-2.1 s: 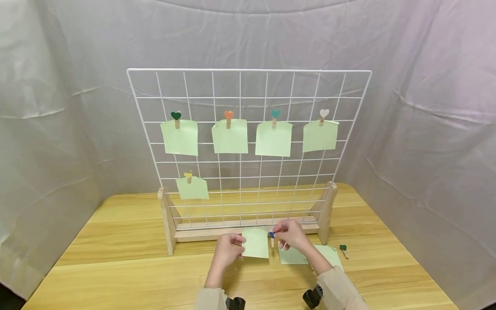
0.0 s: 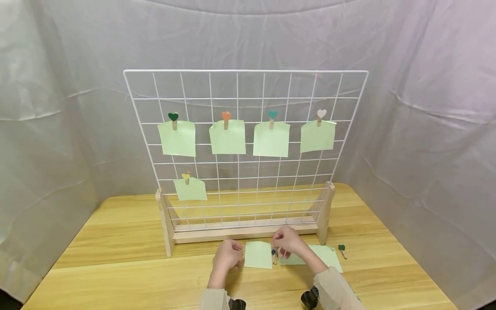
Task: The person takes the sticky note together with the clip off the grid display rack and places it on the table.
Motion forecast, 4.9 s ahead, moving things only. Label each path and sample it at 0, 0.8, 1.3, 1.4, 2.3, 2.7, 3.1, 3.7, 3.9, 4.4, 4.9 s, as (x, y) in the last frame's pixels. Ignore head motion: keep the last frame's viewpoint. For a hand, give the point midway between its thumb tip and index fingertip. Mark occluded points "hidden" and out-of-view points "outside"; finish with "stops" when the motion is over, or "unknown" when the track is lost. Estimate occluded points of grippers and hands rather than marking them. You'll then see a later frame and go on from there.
left hand: (244, 251) (232, 239) (225, 232) (222, 230) (210, 216) (203, 209) (192, 202) (181, 194) (179, 192) (174, 189) (176, 187)
right hand: (273, 244) (260, 233) (249, 225) (246, 223) (231, 209) (226, 203) (217, 194) (200, 184) (194, 180) (188, 176) (187, 173)

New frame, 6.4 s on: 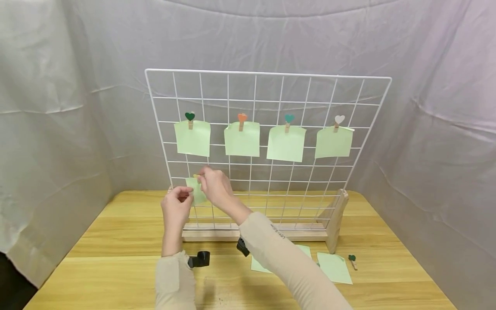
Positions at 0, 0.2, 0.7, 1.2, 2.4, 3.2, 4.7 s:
light green sticky note: (198, 191) (198, 192) (200, 196) (204, 198) (217, 216) (224, 229) (230, 247)
yellow heart wooden clip: (197, 177) (196, 177) (199, 177) (205, 179) (224, 195) (233, 212) (247, 243)
left hand: (192, 193) (192, 193) (192, 196) (195, 200) (206, 218) (213, 229) (220, 246)
right hand: (200, 175) (200, 175) (202, 173) (209, 177) (228, 192) (237, 209) (249, 238)

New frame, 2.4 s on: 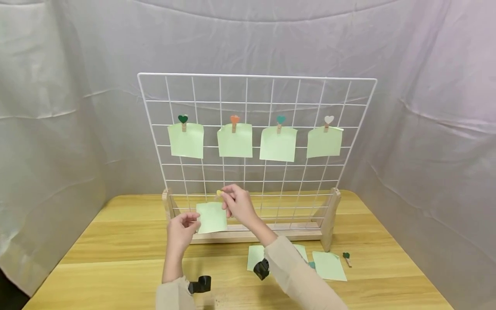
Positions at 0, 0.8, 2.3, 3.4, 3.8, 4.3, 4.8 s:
light green sticky note: (212, 217) (219, 229) (226, 247) (227, 257) stops
yellow heart wooden clip: (219, 195) (228, 212) (242, 243) (244, 255) stops
left hand: (201, 220) (209, 231) (216, 247) (217, 256) (217, 256) (215, 251) (209, 237)
right hand: (223, 193) (232, 210) (245, 238) (246, 251) (246, 253) (244, 246) (238, 233)

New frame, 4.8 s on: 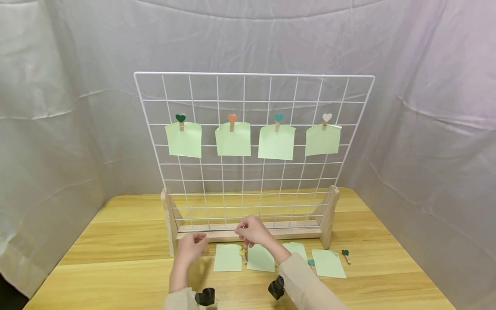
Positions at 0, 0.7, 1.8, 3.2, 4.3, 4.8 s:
left hand: (209, 237) (206, 213) (187, 179) (176, 158) (170, 147) (171, 148)
right hand: (237, 232) (223, 215) (207, 184) (196, 134) (180, 115) (181, 117)

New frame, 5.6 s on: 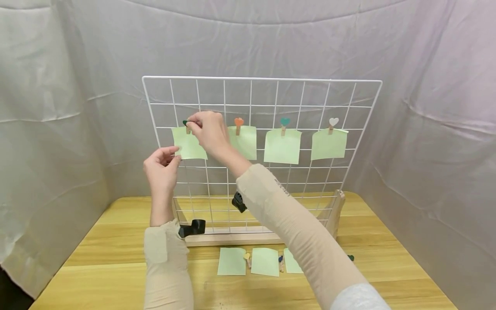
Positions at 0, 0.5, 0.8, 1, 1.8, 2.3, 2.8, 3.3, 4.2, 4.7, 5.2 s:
light green sticky note: (188, 144) (190, 145) (191, 146) (192, 147) (200, 161) (208, 175) (210, 189) (213, 200) (210, 219) (206, 230) (205, 240)
dark green heart wooden clip: (187, 126) (189, 121) (192, 116) (195, 117) (216, 142) (224, 162) (232, 175) (235, 189) (234, 211) (229, 224) (223, 238)
left hand: (181, 151) (180, 153) (181, 156) (181, 157) (189, 170) (196, 183) (197, 196) (201, 207) (198, 227) (195, 237) (194, 246)
right hand: (188, 122) (191, 118) (195, 114) (198, 118) (220, 140) (228, 161) (237, 175) (240, 189) (237, 209) (232, 221) (227, 234)

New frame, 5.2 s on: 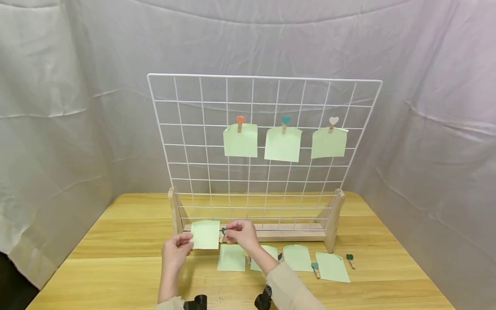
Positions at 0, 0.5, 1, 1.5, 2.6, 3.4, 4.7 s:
light green sticky note: (205, 235) (201, 243) (199, 248) (198, 253) stops
dark green heart wooden clip: (223, 233) (218, 242) (215, 248) (215, 256) stops
left hand: (194, 240) (189, 248) (187, 253) (186, 258) (187, 250) (203, 233) (220, 203)
right hand: (227, 230) (222, 238) (219, 246) (218, 253) (222, 247) (225, 235) (231, 208)

